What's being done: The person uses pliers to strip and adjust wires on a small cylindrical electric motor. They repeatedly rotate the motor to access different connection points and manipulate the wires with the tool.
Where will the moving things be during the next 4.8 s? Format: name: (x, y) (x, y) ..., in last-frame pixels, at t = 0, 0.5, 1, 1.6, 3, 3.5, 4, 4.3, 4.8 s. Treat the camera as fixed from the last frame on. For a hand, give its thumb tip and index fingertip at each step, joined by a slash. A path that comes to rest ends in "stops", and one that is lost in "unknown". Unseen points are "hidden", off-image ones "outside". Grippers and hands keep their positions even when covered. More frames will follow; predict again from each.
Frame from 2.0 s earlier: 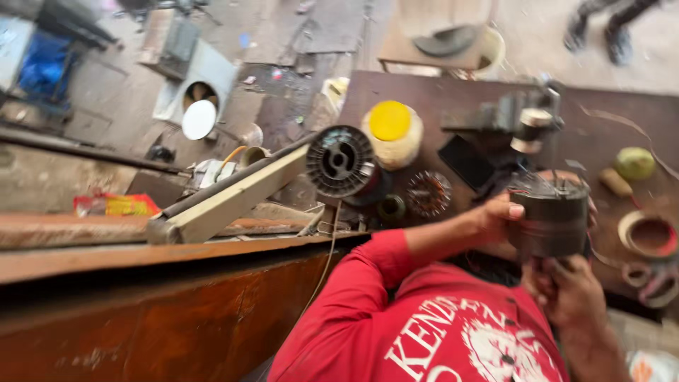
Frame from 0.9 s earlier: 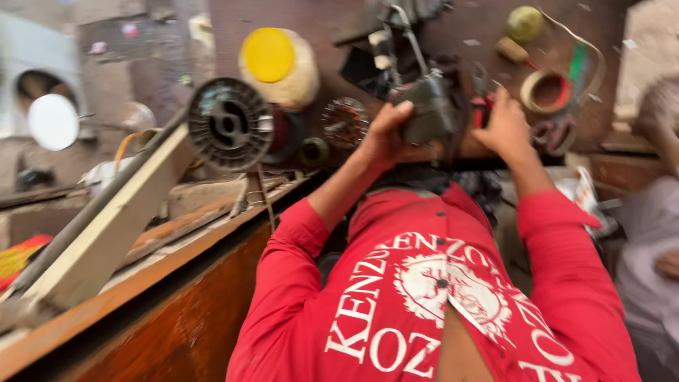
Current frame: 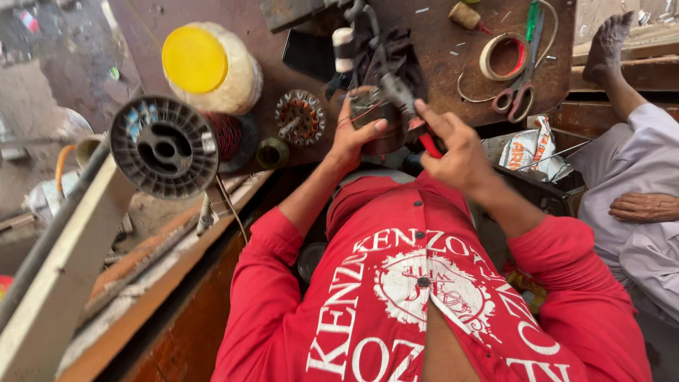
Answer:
small cylindrical electric motor: (377, 119) (390, 76) (402, 54) (404, 66) (399, 105) (386, 163) (386, 166) (377, 160) (384, 122)
red-handled pliers: (412, 115) (444, 77) (444, 77) (444, 77) (444, 77) (450, 96) (393, 104) (449, 70) (444, 124)
left hand: (384, 124)/(373, 87) (383, 77)/(373, 56) (396, 53)/(372, 27) (401, 60)/(385, 26) (371, 87)/(411, 84) (403, 151)/(386, 137) (403, 154)/(398, 135) (376, 140)/(396, 144) (369, 102)/(391, 104)
right hand: (435, 140)/(427, 94) (431, 97)/(447, 74) (420, 96)/(424, 90) (417, 95)/(417, 100) (429, 118)/(453, 84) (428, 140)/(429, 101) (405, 139)/(401, 119) (425, 109)/(427, 91) (431, 150)/(451, 116)

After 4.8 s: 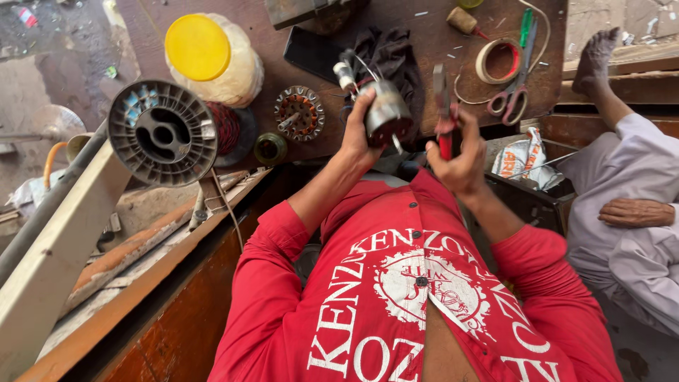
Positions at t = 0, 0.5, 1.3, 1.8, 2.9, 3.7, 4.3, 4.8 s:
small cylindrical electric motor: (385, 111) (403, 90) (393, 69) (396, 70) (401, 104) (385, 103) stops
red-handled pliers: (443, 115) (447, 129) (446, 88) (446, 88) (446, 88) (446, 88) (458, 110) (415, 132)
left hand: (371, 90)/(392, 94) (392, 67)/(405, 71) (381, 59)/(358, 47) (392, 61)/(370, 37) (382, 100)/(403, 73) (363, 87)/(388, 73) (363, 77)/(387, 76) (370, 75)/(392, 80)
right hand: (431, 140)/(451, 105) (451, 139)/(479, 103) (413, 109)/(432, 94) (417, 108)/(407, 116) (417, 141)/(412, 151) (426, 119)/(425, 114) (439, 134)/(455, 113) (430, 147)/(439, 128)

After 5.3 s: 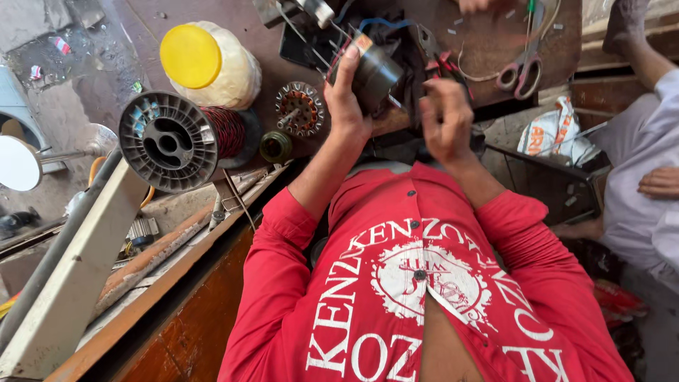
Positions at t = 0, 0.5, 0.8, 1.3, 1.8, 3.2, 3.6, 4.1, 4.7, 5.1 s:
small cylindrical electric motor: (367, 72) (381, 64) (389, 67) (385, 87) (380, 96) (342, 137) (351, 134) (359, 128) (363, 122) (364, 120)
red-handled pliers: (438, 62) (438, 62) (438, 62) (438, 62) (438, 62) (442, 68) (437, 68) (441, 67) (449, 83) (454, 92)
left hand: (351, 53)/(359, 49) (364, 45)/(370, 35) (377, 57)/(370, 37) (397, 76)/(370, 52) (394, 111)/(374, 71) (314, 110)/(372, 105) (324, 104)/(378, 100) (335, 107)/(381, 98) (342, 97)/(385, 96) (343, 95)/(385, 95)
right hand: (418, 99)/(432, 79) (410, 90)/(409, 91) (408, 101)/(404, 108) (429, 95)/(434, 82) (382, 86)/(385, 81) (442, 70)/(466, 44) (433, 104)/(467, 58) (441, 96)/(465, 78) (438, 112)/(456, 101) (438, 117)/(455, 109)

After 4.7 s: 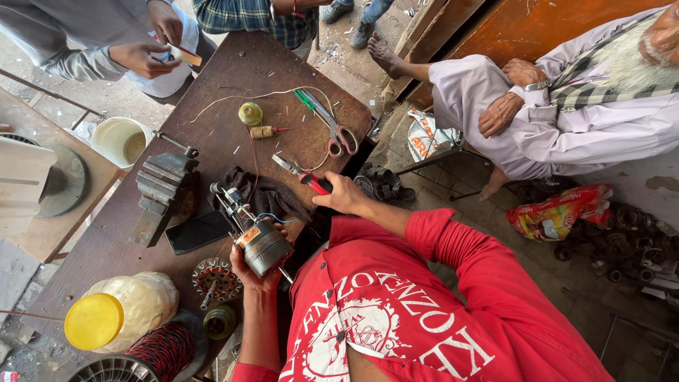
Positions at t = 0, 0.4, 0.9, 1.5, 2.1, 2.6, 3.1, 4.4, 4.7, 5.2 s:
small cylindrical electric motor: (264, 247) (265, 245) (264, 244) (265, 239) (276, 214) (257, 209) (240, 200) (260, 193) (262, 205) (260, 209)
red-handled pliers: (304, 176) (314, 178) (313, 179) (319, 178) (320, 187) (304, 159) (293, 172) stops
left hand: (232, 246)/(267, 218) (233, 243)/(268, 217) (234, 243)/(268, 216) (238, 233)/(266, 210) (281, 209)/(259, 187) (262, 205)/(247, 195) (221, 194)/(209, 197) (247, 193)/(240, 190) (240, 220)/(249, 187) (245, 215)/(237, 197)
right hand: (311, 199)/(321, 181) (316, 201)/(325, 185) (315, 203)/(324, 187) (321, 201)/(324, 183) (335, 207)/(329, 184) (308, 185)/(311, 162) (274, 211)/(272, 192) (296, 206)/(287, 199) (293, 213)/(290, 221) (298, 219)/(290, 217)

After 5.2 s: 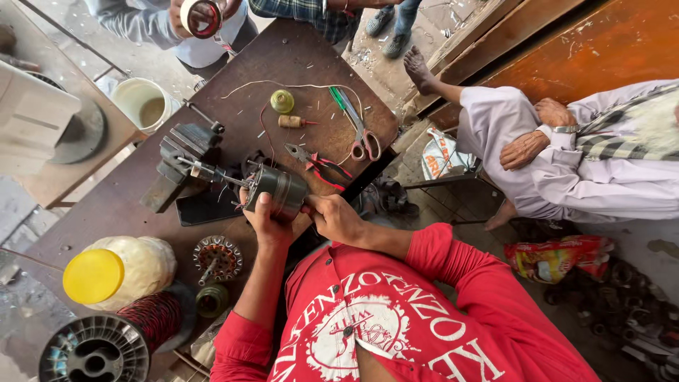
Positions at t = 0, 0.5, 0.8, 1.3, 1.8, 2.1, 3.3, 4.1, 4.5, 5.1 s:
small cylindrical electric motor: (277, 193) (260, 212) (258, 223) (256, 227) (261, 228) (268, 215) (258, 182) (266, 174) (275, 182) (284, 188)
left hand: (263, 196)/(257, 177) (239, 213)/(254, 190) (231, 224)/(253, 198) (230, 231)/(255, 203) (237, 227)/(259, 204) (253, 213)/(266, 192) (242, 178)/(238, 175) (257, 169)/(237, 161) (270, 203)/(250, 160) (263, 212)/(284, 164)
right hand: (311, 210)/(305, 207) (347, 149)/(351, 123) (335, 153)/(340, 131) (318, 179)/(318, 146) (324, 180)/(312, 140) (336, 204)/(318, 156) (294, 194)/(296, 173) (298, 188)/(293, 187) (310, 199)/(308, 204) (318, 202)/(321, 212)

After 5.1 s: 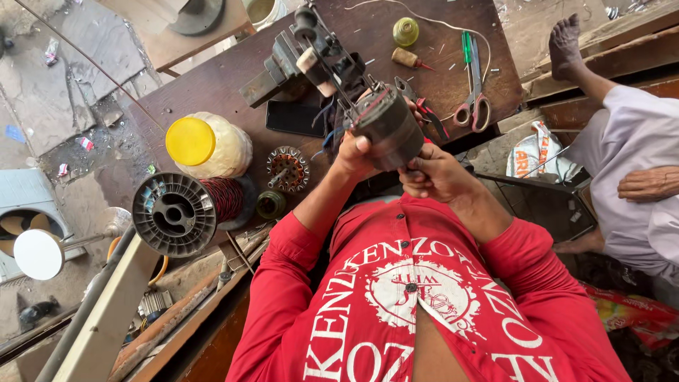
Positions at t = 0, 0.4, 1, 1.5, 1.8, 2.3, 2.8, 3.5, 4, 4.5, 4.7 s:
small cylindrical electric motor: (386, 127) (369, 122) (349, 158) (357, 161) (356, 159) (349, 122) (359, 108) (375, 98) (368, 108) (381, 121) (387, 123)
red-handled pliers: (419, 107) (419, 107) (414, 133) (384, 152) (400, 129) (421, 107) (421, 107) hidden hidden hidden hidden
left hand: (363, 144)/(399, 101) (347, 129)/(385, 102) (312, 136)/(362, 133) (326, 136)/(362, 130) (322, 134)/(358, 130) (304, 124)/(345, 95) (308, 111)/(356, 75) (371, 101)/(350, 79) (355, 114)/(348, 69) (380, 160)/(357, 104) (411, 155)/(353, 108)
right hand: (411, 156)/(410, 167) (404, 142)/(396, 138) (419, 160)/(422, 114) (406, 173)/(398, 134) (409, 149)/(408, 112) (390, 141)/(398, 123) (392, 134)/(391, 136) (400, 122)/(397, 127) (387, 130)/(386, 138) (406, 155)/(401, 149) (406, 161)/(409, 159)

